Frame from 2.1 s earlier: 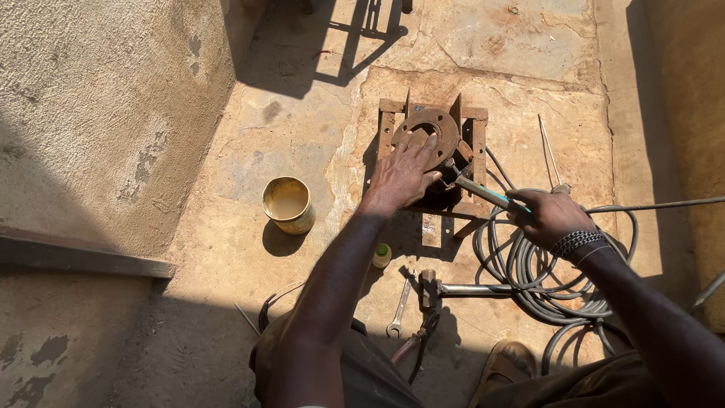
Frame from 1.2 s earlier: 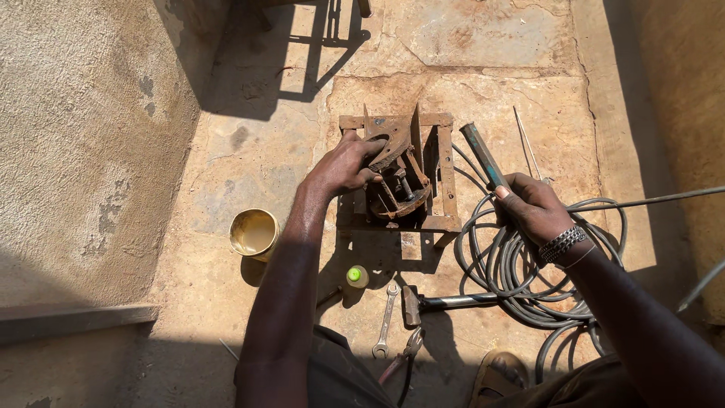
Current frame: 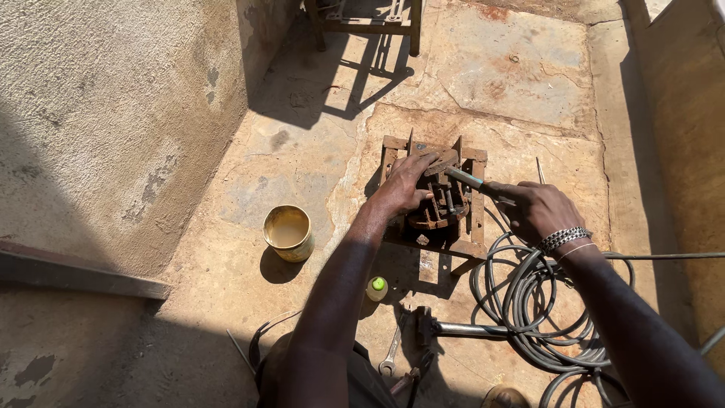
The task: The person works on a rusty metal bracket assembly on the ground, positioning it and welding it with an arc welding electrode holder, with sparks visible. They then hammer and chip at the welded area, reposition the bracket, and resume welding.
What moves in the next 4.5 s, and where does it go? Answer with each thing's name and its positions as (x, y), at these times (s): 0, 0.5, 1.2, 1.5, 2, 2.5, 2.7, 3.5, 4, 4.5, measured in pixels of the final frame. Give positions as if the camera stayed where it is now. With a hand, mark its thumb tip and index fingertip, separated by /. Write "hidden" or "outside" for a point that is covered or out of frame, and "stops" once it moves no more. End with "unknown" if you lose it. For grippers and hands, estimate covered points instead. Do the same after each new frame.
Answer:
teal steel chisel: (481, 187) (480, 192) (479, 202) (474, 202) (480, 200) (479, 264) (452, 319) (449, 346) (475, 348) (475, 348)
open-ended wrench: (394, 345) (394, 345) (394, 345) (394, 345) (394, 345) (394, 345) (394, 345) (394, 345) (394, 345) (398, 329)
left hand: (430, 199)/(438, 154) (428, 200)/(434, 154) (430, 201)/(437, 153) (428, 201)/(434, 153) (428, 204)/(436, 159) (419, 202)/(426, 168) (417, 203)/(419, 172) (410, 218)/(418, 175) (420, 213)/(425, 163) (425, 216)/(433, 166)
right hand: (500, 206)/(491, 192) (497, 210)/(487, 196) (513, 222)/(495, 208) (506, 224)/(488, 206) (499, 224)/(486, 199) (479, 286)/(481, 271) (462, 329)/(459, 316) (459, 336)/(453, 328) (432, 347)/(423, 333) (389, 354)/(380, 343)

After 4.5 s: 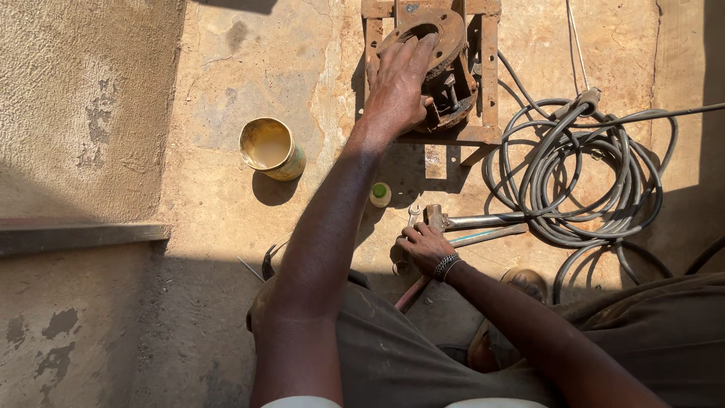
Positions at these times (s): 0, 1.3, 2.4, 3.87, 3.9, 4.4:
teal steel chisel: (483, 236) (456, 234) (467, 244) stops
steel-handled hammer: (464, 222) (464, 222) (464, 222) (448, 220) stops
open-ended wrench: (409, 229) hidden (398, 252) stops
long metal bolt: hidden (351, 210) (311, 186) (423, 48) (421, 44) (405, 10)
left hand: (427, 102)/(432, 37) (394, 91)/(378, 27) (315, 198)/(310, 185) (433, 45)/(428, 35) (431, 40)/(426, 31) outside
right hand: (405, 249)/(396, 240) (463, 229)/(461, 216) (464, 90)/(482, 52) (455, 212)/(448, 199) stops

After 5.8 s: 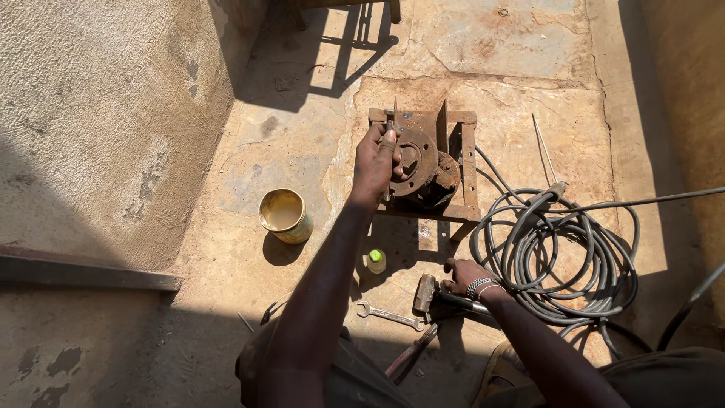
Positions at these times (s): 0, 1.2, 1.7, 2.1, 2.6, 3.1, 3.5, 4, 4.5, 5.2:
teal steel chisel: (454, 310) (454, 310) (460, 310) (461, 311) (499, 209) (473, 159) (470, 144) (481, 125) (496, 132) (471, 162)
red-handled pliers: (412, 354) (407, 361) (431, 357) stops
long metal bolt: (389, 156) (353, 312) hidden hidden hidden hidden hidden hidden hidden hidden
left hand: (392, 128)/(399, 134) (413, 190)/(400, 159) (419, 143)/(405, 123) (420, 145)/(406, 127) (428, 127)/(419, 131) (419, 122)/(423, 142) (421, 123)/(424, 143) (425, 127)/(427, 150) (428, 126)/(429, 154) (429, 133)/(432, 152)
right hand: (439, 284)/(444, 265) (417, 350)/(410, 340) (486, 297)/(472, 287) (477, 298)/(481, 288) (522, 225)/(521, 221) (523, 177)/(507, 163) (514, 165)/(499, 145) (524, 145)/(513, 118) (539, 159)/(533, 132) (521, 182)/(508, 167)

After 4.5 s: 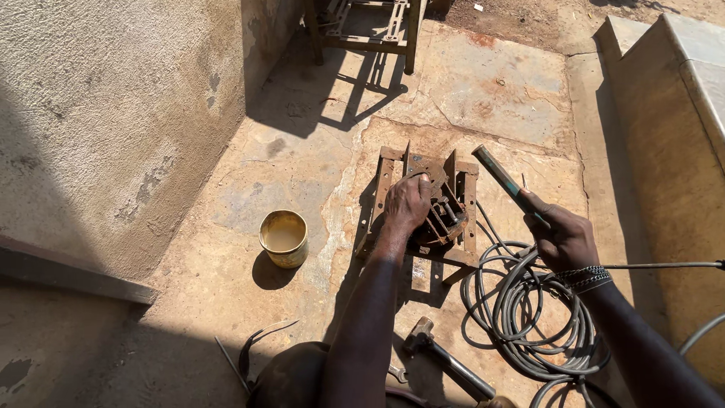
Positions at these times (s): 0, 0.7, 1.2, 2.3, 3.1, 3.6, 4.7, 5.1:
rusty metal bracket assembly: (436, 207) (434, 210) (433, 213) (432, 208) (389, 214) (402, 215) (426, 200) (426, 200)
teal steel chisel: (510, 186) (478, 210) (491, 218) (520, 226) (430, 338) (430, 339) (453, 338) (453, 338)
left hand: (426, 171)/(423, 197) (427, 177)/(426, 196) (424, 175)/(422, 198) (421, 172)/(418, 195) (366, 175)/(360, 199) (379, 178)/(378, 200) (406, 128)/(386, 87) (414, 400)/(439, 336)
right hand: (528, 216)/(525, 190) (508, 235)/(496, 220) (527, 246)/(509, 227) (535, 255)/(527, 228) (439, 371)/(439, 350) (437, 363)/(437, 353) (524, 257)/(520, 259) (514, 241)/(505, 244)

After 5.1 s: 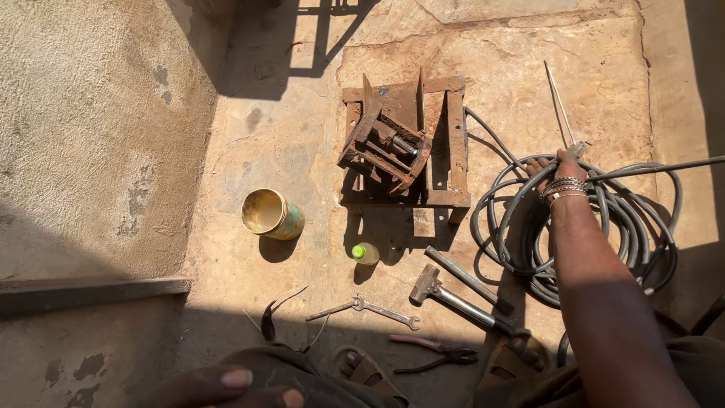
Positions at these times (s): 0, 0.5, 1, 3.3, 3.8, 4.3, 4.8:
welding electrode holder: (563, 161) (654, 53) outside (619, 134) (633, 133) (674, 130) (704, 135)
left hand: (336, 389)/(301, 349) (262, 303)/(248, 294) (278, 309)/(264, 301) unknown
right hand: (563, 143)/(554, 148) (597, 90)/(658, 62) (695, 144)/outside (599, 186)/(630, 147) (617, 186)/(648, 145) (664, 191)/(696, 133) (714, 192)/outside

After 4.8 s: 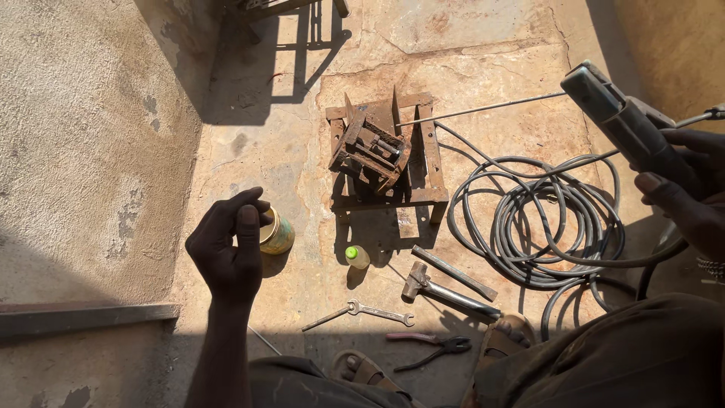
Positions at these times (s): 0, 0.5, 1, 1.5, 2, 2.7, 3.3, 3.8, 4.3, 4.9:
welding electrode holder: (625, 127) (620, 139) (604, 135) (596, 133) (597, 132) (595, 133) (596, 136) (590, 142) (589, 139) (583, 143)
left hand: (263, 212)/(263, 195) (288, 222)/(279, 206) (288, 220)/(280, 205) (288, 218)/(279, 204) (288, 219)/(280, 204) (292, 216)/(283, 202) stops
right hand: (643, 175)/(661, 139) (642, 181)/(656, 143) (627, 173)/(639, 140) (617, 169)/(626, 134) (620, 170)/(627, 134) (618, 172)/(629, 133) (619, 174)/(632, 141) (616, 181)/(629, 142) (612, 182)/(627, 139) (606, 182)/(623, 137)

